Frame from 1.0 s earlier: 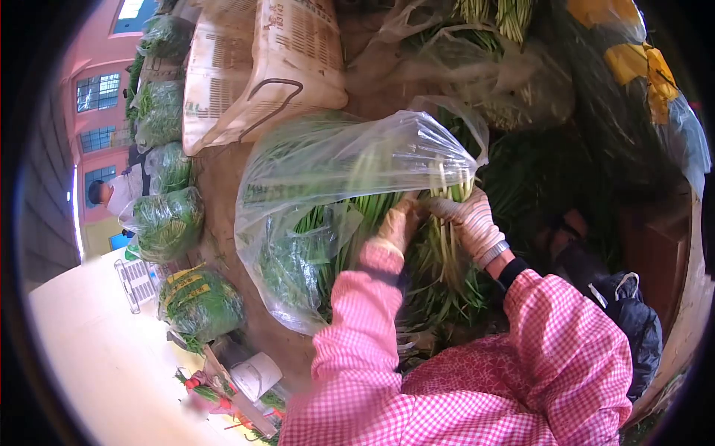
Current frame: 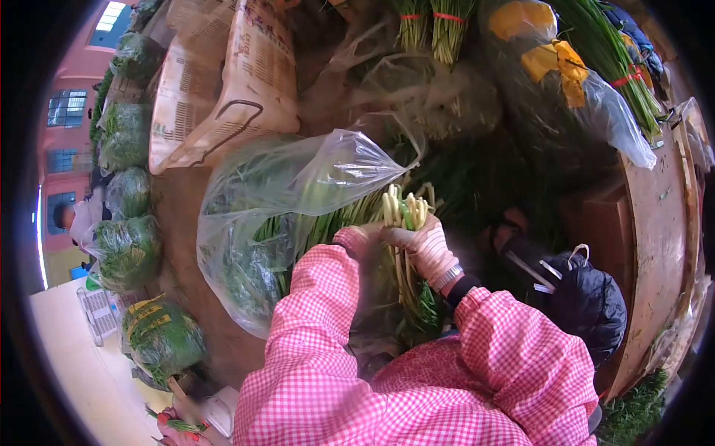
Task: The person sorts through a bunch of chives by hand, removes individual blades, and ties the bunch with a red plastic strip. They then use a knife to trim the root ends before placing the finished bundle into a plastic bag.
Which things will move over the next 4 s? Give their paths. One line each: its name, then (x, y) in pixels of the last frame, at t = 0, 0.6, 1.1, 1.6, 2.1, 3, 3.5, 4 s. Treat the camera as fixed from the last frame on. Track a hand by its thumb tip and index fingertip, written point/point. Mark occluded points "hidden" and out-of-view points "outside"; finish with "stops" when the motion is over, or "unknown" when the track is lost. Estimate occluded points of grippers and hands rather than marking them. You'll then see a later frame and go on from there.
bunch of long green chives: (411, 273) (398, 266) (530, 227) (672, 226) (666, 316) (642, 326) (662, 349) (652, 340)
left hand: (400, 226)/(402, 223) (394, 226)/(398, 224) (389, 226)/(393, 223) (576, 387)/(563, 369) (658, 340)/(651, 334) (628, 339)/(633, 333) (622, 389)/(633, 367) (638, 362)/(634, 351)
right hand: (383, 234)/(390, 217) (431, 204)/(430, 183) (692, 150)/(661, 125) unknown

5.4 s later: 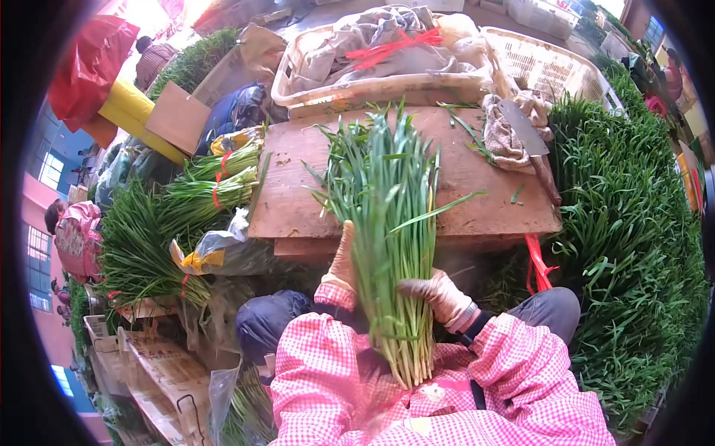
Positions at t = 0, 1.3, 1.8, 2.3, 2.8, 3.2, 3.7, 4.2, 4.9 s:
bunch of long green chives: (389, 234) (375, 84) (373, 83) (411, 59) (383, 32) outside (436, 106) (287, 265) (219, 250)
left hand: (350, 222)/(388, 223) (309, 55)/(311, 15) (413, 72)/outside (335, 73)/(321, 0) (310, 138)/(329, 82) (280, 194)/(299, 85) (311, 230)/(383, 57) (285, 176)/(291, 132) unknown
right hand: (404, 284)/(398, 269) outside outside unknown

